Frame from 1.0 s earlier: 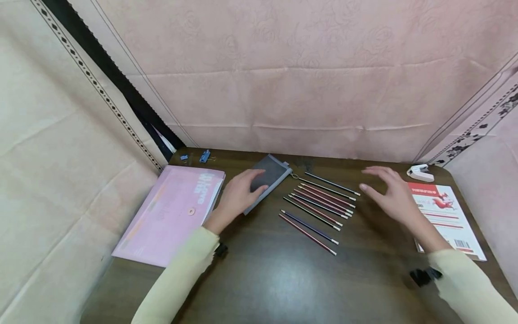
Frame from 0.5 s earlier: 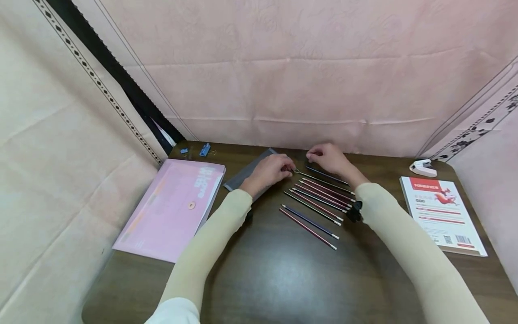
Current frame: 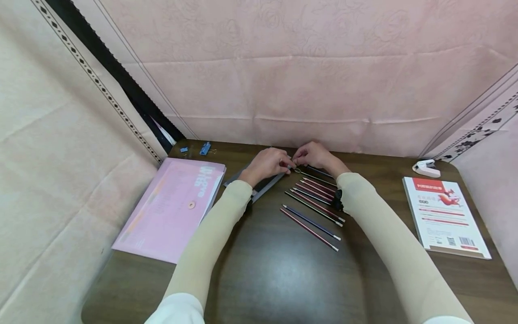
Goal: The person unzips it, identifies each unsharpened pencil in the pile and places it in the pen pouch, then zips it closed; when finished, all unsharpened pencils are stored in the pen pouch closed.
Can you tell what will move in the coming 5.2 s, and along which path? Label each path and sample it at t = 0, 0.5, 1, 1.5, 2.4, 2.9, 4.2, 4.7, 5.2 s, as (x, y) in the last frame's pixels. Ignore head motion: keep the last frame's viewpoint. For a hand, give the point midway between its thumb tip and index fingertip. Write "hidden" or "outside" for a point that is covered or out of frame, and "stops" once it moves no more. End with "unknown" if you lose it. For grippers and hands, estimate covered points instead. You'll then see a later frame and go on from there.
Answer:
gray mesh zippered pen pouch: (259, 178) (260, 177) (259, 176) (259, 176) (261, 176) (264, 179) (274, 177) (280, 182) (282, 183)
left hand: (291, 170) (293, 173) (292, 174) (292, 175) (293, 173) (288, 180) (247, 214) (279, 194) (279, 191)
right hand: (293, 161) (292, 162) (292, 166) (294, 165) (296, 165) (299, 165) (312, 169) (310, 173) (309, 173)

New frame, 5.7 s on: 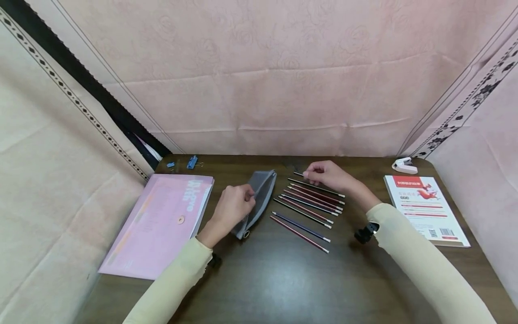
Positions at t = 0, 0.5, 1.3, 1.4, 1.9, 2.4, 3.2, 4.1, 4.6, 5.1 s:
gray mesh zippered pen pouch: (256, 202) (246, 202) (245, 200) (245, 200) (245, 201) (244, 201) (246, 199) stops
dark blue unsharpened pencil: (317, 183) (317, 183) (321, 182) (321, 181) (322, 181) (321, 181) (319, 178) (285, 194) (278, 197) (276, 200)
right hand: (304, 177) (324, 177) (322, 180) (321, 180) (322, 182) (322, 181) (320, 179) (284, 194) (277, 197) (273, 198)

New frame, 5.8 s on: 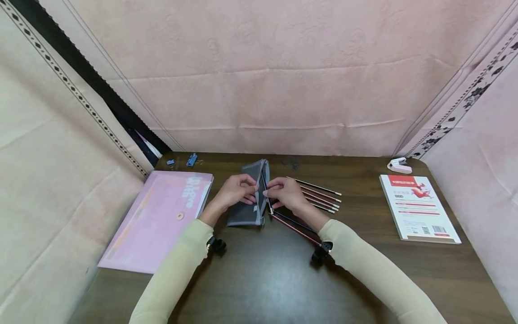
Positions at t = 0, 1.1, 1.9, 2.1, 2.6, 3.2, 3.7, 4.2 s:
right hand: (264, 190) (262, 191) (307, 169) (315, 174) (319, 181) stops

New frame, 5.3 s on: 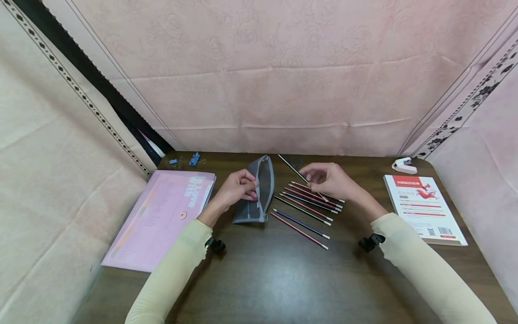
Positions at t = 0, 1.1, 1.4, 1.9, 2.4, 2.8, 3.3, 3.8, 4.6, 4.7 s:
dark olive unsharpened pencil: (303, 178) (274, 189) (270, 190) (267, 190) (266, 191) hidden hidden hidden hidden hidden
right hand: (304, 180) (270, 187) (267, 189) (265, 187) (264, 186) (269, 183) (302, 182) (310, 196) stops

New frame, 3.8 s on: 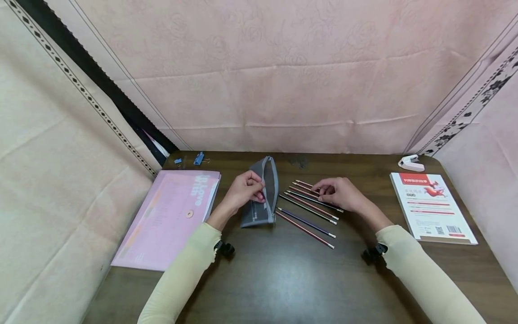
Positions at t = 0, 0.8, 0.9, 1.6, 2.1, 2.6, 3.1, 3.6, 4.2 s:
red striped unsharpened pencil: (316, 197) (316, 198) (316, 198) (316, 197) (312, 188) (304, 184) (291, 175) (277, 182) (274, 187)
right hand: (314, 195) (315, 196) (315, 197) (314, 197) (312, 189) (300, 183) (288, 172) (274, 182) (270, 186)

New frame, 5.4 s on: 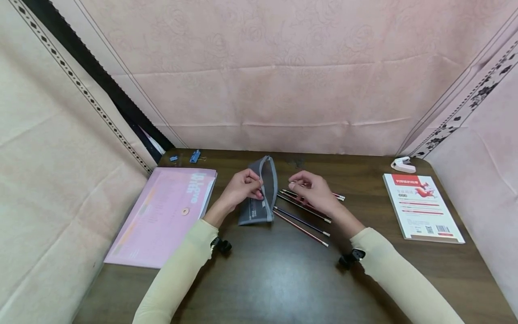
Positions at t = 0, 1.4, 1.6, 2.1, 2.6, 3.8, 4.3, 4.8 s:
dark olive unsharpened pencil: (303, 208) (301, 207) (301, 207) (300, 208) (299, 207) (277, 179) (269, 184) (265, 185)
right hand: (288, 183) (295, 205) (294, 205) (294, 204) (295, 205) (275, 173) (266, 179) (265, 180)

